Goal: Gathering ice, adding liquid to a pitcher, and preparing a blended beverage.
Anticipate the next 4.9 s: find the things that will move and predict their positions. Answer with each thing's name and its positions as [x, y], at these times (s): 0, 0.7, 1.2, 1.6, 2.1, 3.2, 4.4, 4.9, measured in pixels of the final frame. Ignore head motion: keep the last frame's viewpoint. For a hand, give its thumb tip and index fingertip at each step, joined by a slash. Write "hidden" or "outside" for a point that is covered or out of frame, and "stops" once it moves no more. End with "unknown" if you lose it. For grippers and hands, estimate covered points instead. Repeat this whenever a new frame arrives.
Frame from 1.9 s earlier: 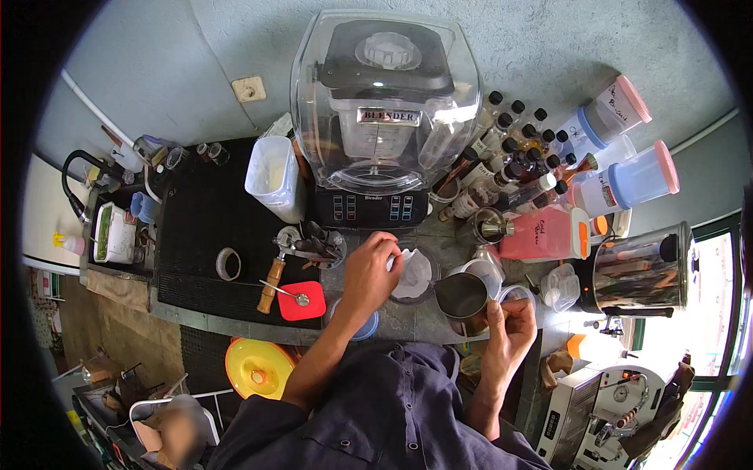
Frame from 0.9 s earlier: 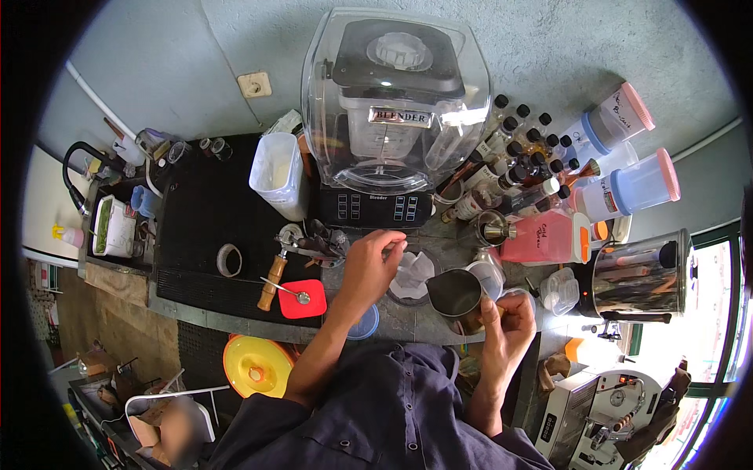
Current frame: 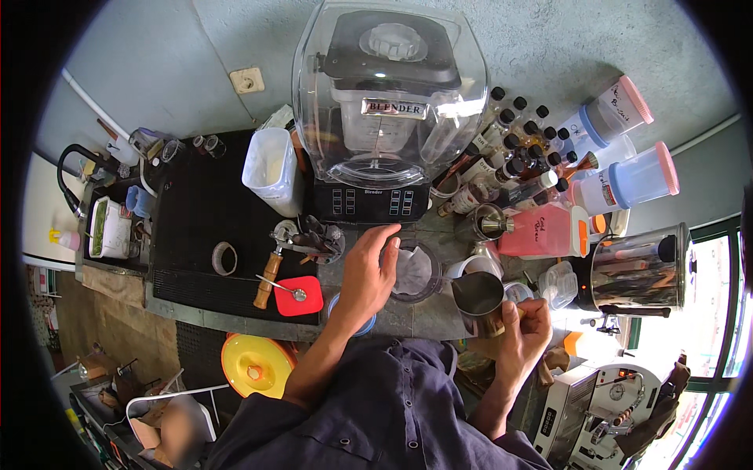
stainless steel pitcher: [480, 301] [461, 279] [452, 306] [473, 316] [477, 280] [455, 312] [457, 287] [449, 329]
left hand: [398, 243]/[397, 227] [382, 239]/[384, 221] [385, 241]/[387, 225] [392, 243]/[396, 225] [385, 244]/[386, 227] [385, 251]/[386, 233] [374, 254]/[380, 235] [415, 303]/[386, 240]
right hand: [505, 301]/[515, 314] [489, 278]/[501, 289] [479, 309]/[492, 316] [498, 319]/[511, 327] [504, 278]/[513, 291] [480, 311]/[492, 317] [491, 283]/[498, 293] [483, 322]/[488, 337]

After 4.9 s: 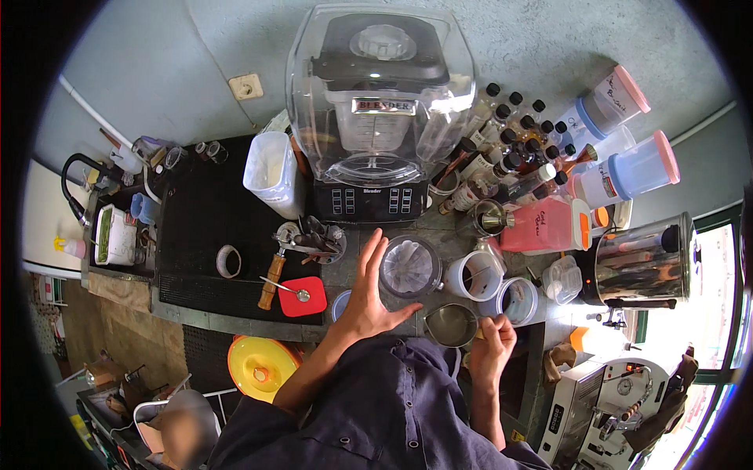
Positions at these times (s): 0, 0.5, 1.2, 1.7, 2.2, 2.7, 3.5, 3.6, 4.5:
stainless steel pitcher: [452, 325] [432, 322] [440, 318] stops
clear coffee dripper with paper filter: [408, 267] [406, 267] [403, 266] [404, 274] [413, 298] [424, 352] [348, 465] outside [144, 414]
left hand: [417, 300]/[386, 237] [413, 297]/[370, 238] [415, 289]/[373, 243] [413, 299]/[370, 247] [417, 322]/[362, 264] [432, 370]/[363, 337] [377, 459]/[298, 459] [350, 467]/[279, 462] [167, 426]/[130, 413]
right hand: [486, 318]/[491, 333] [461, 309]/[466, 328] [467, 303]/[465, 320] [477, 326]/[479, 321] [393, 341]/[430, 262] [409, 375]/[418, 330] [355, 468]/[342, 437] outside/[311, 450] [164, 429]/[152, 393]

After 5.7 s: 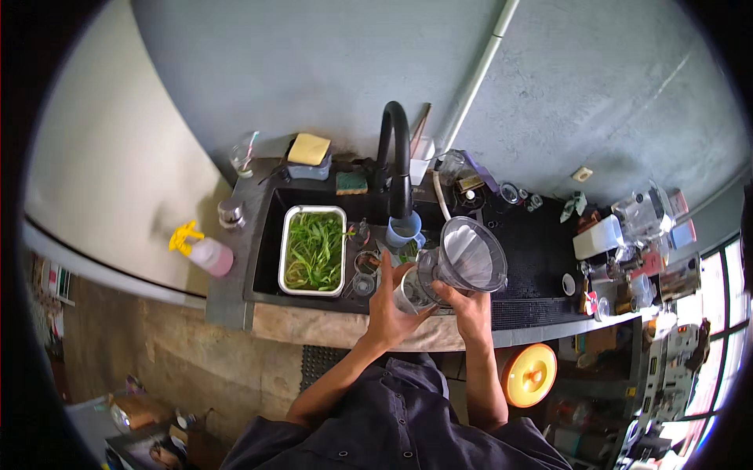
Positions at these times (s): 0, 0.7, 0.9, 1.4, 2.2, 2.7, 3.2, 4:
clear coffee dripper with paper filter: [468, 257] [495, 262] [487, 264] [466, 260] [521, 298] [543, 313] [541, 309] [549, 298]
glass coffee server: [415, 291] [409, 256] [391, 262] [378, 251] [461, 287] hidden hidden [534, 313]
left hand: [437, 307]/[382, 249] [421, 276]/[386, 227] [402, 264]/[378, 245] [353, 241]/[376, 247] [470, 305]/[445, 249] [532, 326]/[524, 280] [533, 321]/[524, 284] [489, 367]/[495, 335]
right hand: [436, 285]/[445, 257] [462, 271]/[475, 262] [456, 274]/[468, 266] [434, 275]/[449, 263] [492, 300]/[505, 292] [524, 320]/[542, 308] [523, 319]/[538, 302] [515, 372]/[534, 359]

